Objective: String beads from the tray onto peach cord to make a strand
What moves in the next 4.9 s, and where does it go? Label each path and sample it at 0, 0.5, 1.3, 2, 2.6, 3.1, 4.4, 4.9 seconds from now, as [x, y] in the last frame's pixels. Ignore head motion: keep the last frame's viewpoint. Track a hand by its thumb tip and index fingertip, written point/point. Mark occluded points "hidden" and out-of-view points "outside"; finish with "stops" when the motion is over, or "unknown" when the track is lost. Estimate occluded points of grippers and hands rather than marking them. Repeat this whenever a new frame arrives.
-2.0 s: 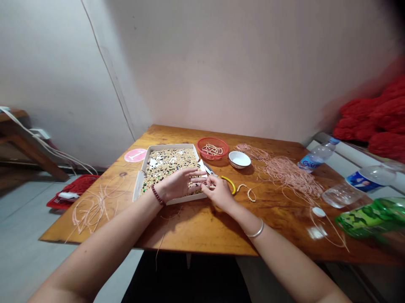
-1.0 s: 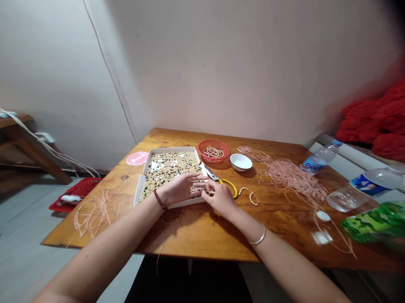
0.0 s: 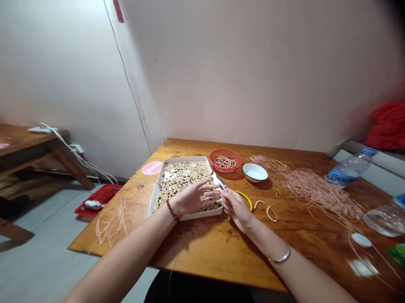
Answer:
left hand: [209, 179]/[219, 187] [216, 189]/[222, 190] [208, 179]/[217, 187] [207, 178]/[217, 185] [207, 176]/[218, 182] [208, 177]/[219, 181] stops

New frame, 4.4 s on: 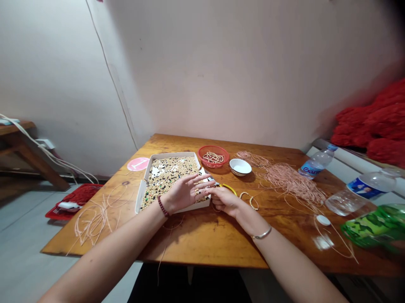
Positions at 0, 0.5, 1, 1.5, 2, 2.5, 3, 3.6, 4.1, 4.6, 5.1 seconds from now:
peach cord being strung with beads: [211, 192] [210, 191] [210, 188] [208, 187] [207, 188] [209, 184] [208, 185] stops
handful of small beads: [196, 192] [195, 190] [190, 188] [186, 190] [192, 190] stops
left hand: [198, 175]/[211, 176] [197, 175]/[207, 175] [197, 180]/[200, 178] [198, 178]/[188, 185] [208, 190]/[206, 189] [203, 180]/[202, 188] [204, 183]/[204, 191] [205, 182]/[204, 191] [206, 182]/[202, 190] [205, 182]/[204, 190] [205, 183]/[205, 190]
right hand: [206, 191]/[210, 194] [207, 188]/[210, 191] [207, 185]/[205, 191] [207, 185]/[205, 191] [206, 186]/[207, 192] [209, 181]/[210, 194] [208, 183]/[210, 197] stops

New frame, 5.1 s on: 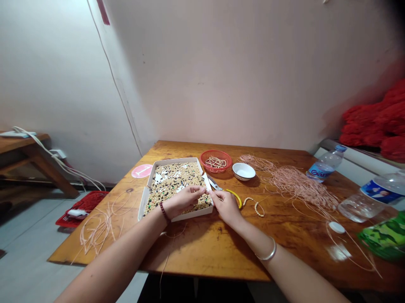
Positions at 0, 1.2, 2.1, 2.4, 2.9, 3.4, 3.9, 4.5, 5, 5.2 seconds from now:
handful of small beads: [194, 198] [195, 196] [189, 188] [189, 187] [189, 187] [193, 189] [196, 195] [194, 193] [196, 196] [197, 196]
left hand: [208, 189]/[208, 196] [210, 192]/[208, 199] [191, 177]/[193, 175] [190, 176]/[190, 174] [192, 185]/[194, 172] [195, 192]/[196, 173] [196, 183]/[202, 178] [191, 181]/[195, 178] [194, 182]/[200, 179] [195, 183]/[202, 179]
right hand: [210, 191]/[215, 205] [211, 192]/[217, 205] [213, 192]/[210, 201] [212, 193]/[207, 199] [214, 193]/[214, 199] [214, 192]/[214, 199] [210, 197]/[210, 206] [205, 197]/[206, 204] [208, 197]/[208, 202] [206, 201]/[206, 204]

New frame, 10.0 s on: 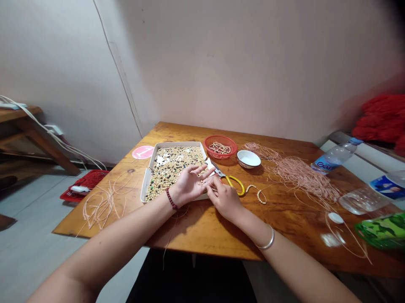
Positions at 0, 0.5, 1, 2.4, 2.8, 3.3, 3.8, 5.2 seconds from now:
peach cord being strung with beads: [209, 186] [209, 185] [209, 185] [211, 166] [214, 166] [212, 168] [211, 171] [204, 181]
handful of small beads: [201, 183] [201, 183] [201, 183] [190, 169] [191, 169] [191, 170] [193, 170] [197, 176]
left hand: [201, 168]/[206, 166] [201, 168]/[207, 166] [201, 168]/[207, 166] [191, 165]/[192, 155] [193, 165]/[193, 157] [192, 163]/[193, 158] [192, 161]/[195, 159] [196, 162]/[201, 162]
right hand: [209, 188]/[209, 188] [209, 187]/[209, 187] [209, 187]/[209, 187] [212, 166]/[216, 173] [216, 164]/[219, 171] [213, 168]/[210, 167] [209, 170]/[211, 176] [204, 181]/[205, 185]

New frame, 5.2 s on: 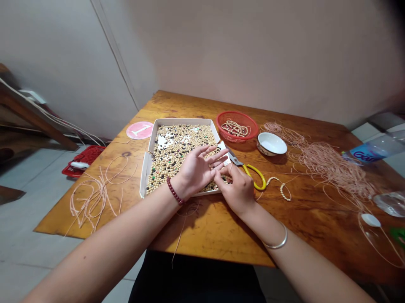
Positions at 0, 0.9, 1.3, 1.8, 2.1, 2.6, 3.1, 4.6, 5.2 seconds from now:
peach cord being strung with beads: [219, 173] [217, 174] [219, 174] [222, 175] [226, 170] stops
left hand: [210, 148]/[216, 148] [214, 152]/[221, 152] [220, 153]/[229, 154] [221, 149]/[234, 152] [215, 145]/[229, 145] stops
right hand: [219, 173]/[220, 177] [218, 174]/[218, 179] [219, 176]/[222, 179] [219, 175]/[224, 178] [221, 169]/[226, 175] [224, 168]/[229, 174] [225, 170]/[230, 176] stops

